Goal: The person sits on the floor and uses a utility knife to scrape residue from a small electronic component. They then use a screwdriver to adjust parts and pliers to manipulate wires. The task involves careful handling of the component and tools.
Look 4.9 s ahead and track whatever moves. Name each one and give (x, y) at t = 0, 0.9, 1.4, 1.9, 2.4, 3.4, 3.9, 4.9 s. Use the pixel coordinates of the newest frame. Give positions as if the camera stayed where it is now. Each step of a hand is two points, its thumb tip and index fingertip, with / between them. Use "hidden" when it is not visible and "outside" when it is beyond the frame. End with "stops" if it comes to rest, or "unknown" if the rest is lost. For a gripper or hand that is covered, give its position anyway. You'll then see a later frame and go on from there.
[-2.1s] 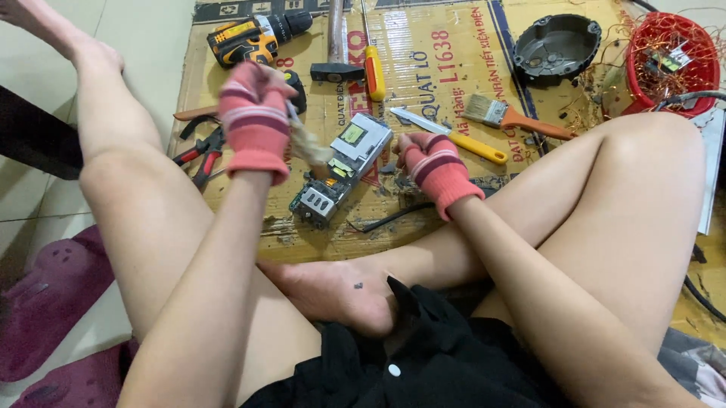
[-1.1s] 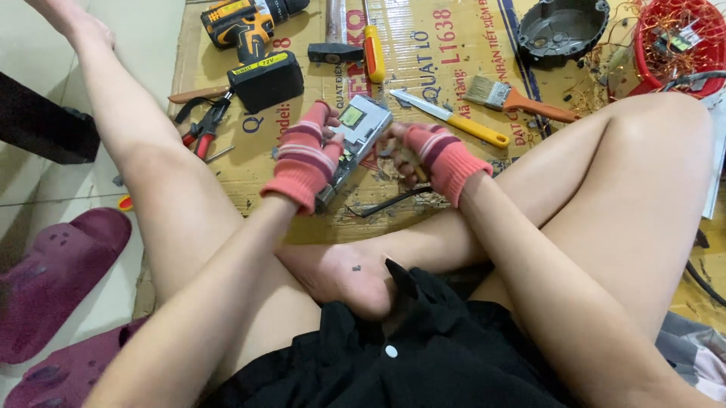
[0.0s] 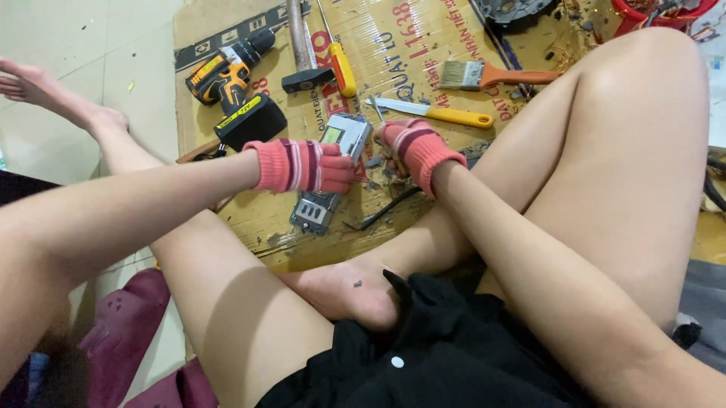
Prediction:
power supply circuit board with metal heat sinks: (331, 172) (300, 194) (300, 208) (277, 207) (277, 207) (273, 209) (271, 210) (280, 213)
screwdriver with worn beige handle: (389, 138) (401, 142) (397, 143) (377, 190) (374, 190) (374, 192) (374, 194) (367, 183)
left hand: (323, 172)/(343, 183) (302, 197)/(319, 193) (321, 222)/(301, 194) (310, 168)/(302, 170) (318, 166)/(310, 173) (315, 168)/(307, 177) (313, 169)/(309, 178) (322, 169)/(318, 180)
right hand: (385, 134)/(380, 137) (393, 125)/(392, 131) (391, 139)/(388, 142) (378, 192)/(375, 181) (366, 189)/(364, 182) (368, 191)/(365, 185) (371, 192)/(362, 189) (361, 181)/(370, 184)

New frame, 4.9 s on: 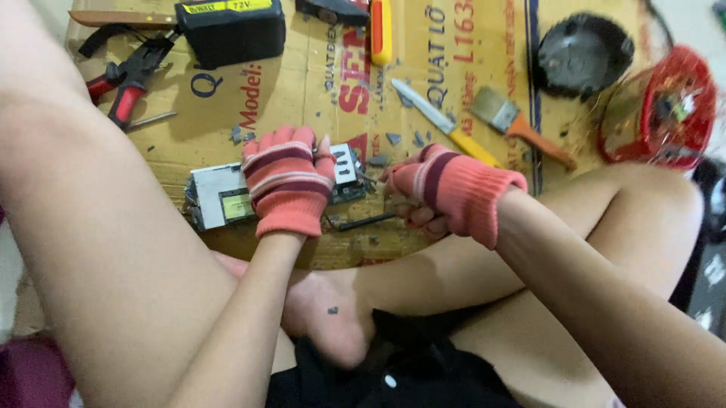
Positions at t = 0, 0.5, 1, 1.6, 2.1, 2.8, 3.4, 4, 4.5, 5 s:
screwdriver with worn beige handle: (395, 190) (386, 187) (382, 185) (402, 179) (381, 146) (371, 144) (367, 150) (385, 143) (435, 115) (415, 122)
right hand: (395, 188)/(390, 190) (381, 192)/(381, 192) (384, 202)/(375, 187) (401, 194)/(399, 167) (354, 152)/(388, 150) (365, 155)/(371, 146) (358, 174)/(361, 151) (383, 168)/(388, 140) (418, 136)/(432, 108) (398, 135)/(421, 105)

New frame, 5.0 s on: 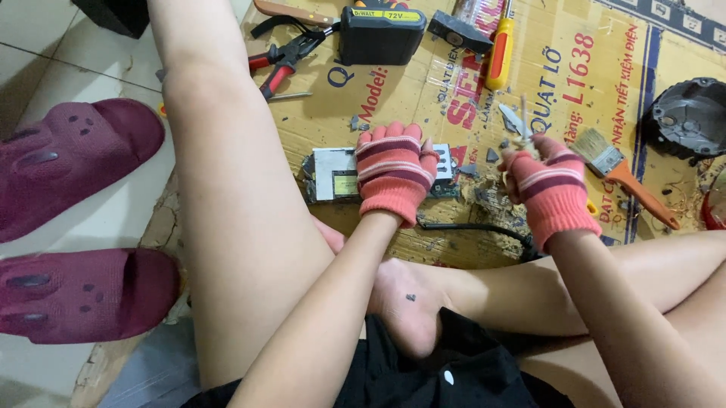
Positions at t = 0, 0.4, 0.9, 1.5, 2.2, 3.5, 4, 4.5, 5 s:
screwdriver with worn beige handle: (524, 144) (478, 172) (487, 173) (484, 179) (494, 174) (490, 193) (504, 195) (488, 188) (504, 197)
right hand: (506, 153)/(531, 130) (465, 175)/(475, 159) (482, 174)/(490, 168) (484, 179)/(481, 176) (485, 172)/(498, 170) (482, 207)/(492, 186) (503, 203)/(501, 192) (486, 190)/(492, 183) (500, 198)/(503, 190)

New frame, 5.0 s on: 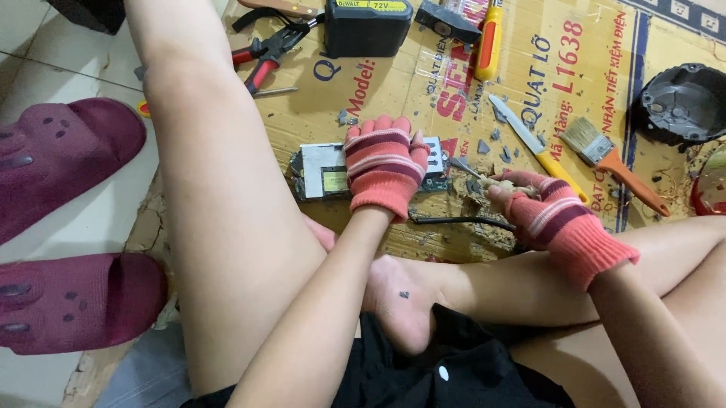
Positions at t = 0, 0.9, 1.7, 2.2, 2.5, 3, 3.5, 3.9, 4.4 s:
right hand: (493, 188)/(496, 180) (504, 200)/(490, 179) (500, 189)/(494, 177) (511, 192)/(502, 178) (503, 201)/(495, 177) (503, 199)/(495, 175) (500, 195)/(495, 176) (486, 187)/(481, 175) (479, 192)/(477, 176)

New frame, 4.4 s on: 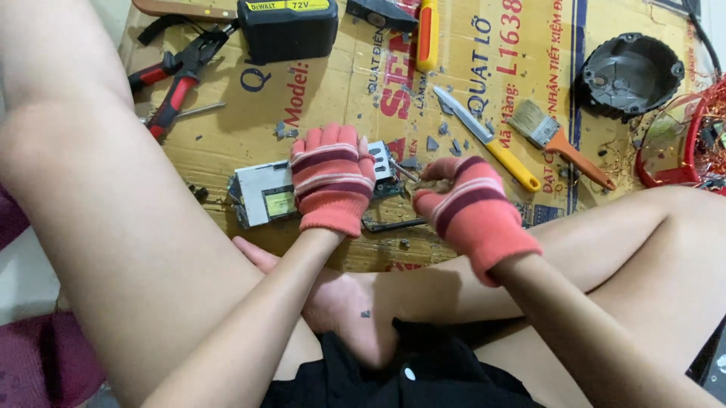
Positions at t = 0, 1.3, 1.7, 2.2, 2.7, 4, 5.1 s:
screwdriver with worn beige handle: (429, 186) (434, 179) (437, 178) (445, 191) (433, 199) (432, 173) (427, 197)
right hand: (422, 201)/(421, 181) (433, 197)/(425, 173) (444, 178)/(437, 170) (436, 193)/(435, 180) (434, 209)/(428, 190) (433, 196)/(440, 194) (419, 207)/(417, 193)

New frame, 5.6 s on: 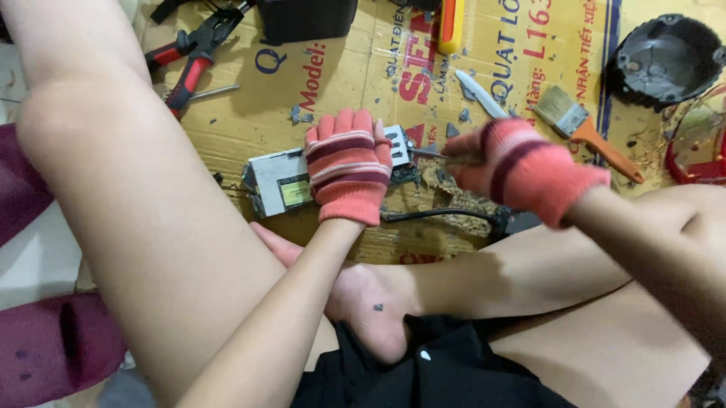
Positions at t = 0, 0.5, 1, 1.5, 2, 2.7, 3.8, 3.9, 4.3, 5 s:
power supply circuit board with metal heat sinks: (329, 171) (342, 169) (343, 171) (338, 173) (341, 177) (391, 198) (391, 198) (391, 198) (391, 198) (352, 179)
screwdriver with worn beige handle: (459, 160) (447, 172) (440, 175) (423, 181) (453, 188) (495, 167) (517, 188) stops
pliers with red and black handles: (195, 54) (195, 54) (195, 54) (195, 54) (195, 54) (231, 58) (689, 195) (662, 197) (570, 214) (508, 187)
left hand: (383, 119)/(370, 129) (388, 119)/(376, 130) (387, 116)/(373, 129) (389, 121)/(376, 131) (392, 115)/(378, 124) (288, 84)/(262, 65) (484, 145)/(462, 129) (501, 156)/(475, 141) (466, 209)/(464, 193) (397, 180)/(381, 126)
right hand: (461, 180)/(445, 161) (441, 183)/(438, 167) (433, 181)/(424, 184) (409, 174)/(411, 182) (443, 188)/(435, 182) (491, 186)/(502, 171) (494, 200)/(480, 163) (506, 199)/(473, 165) (482, 191)/(484, 189) (523, 211)/(503, 191)

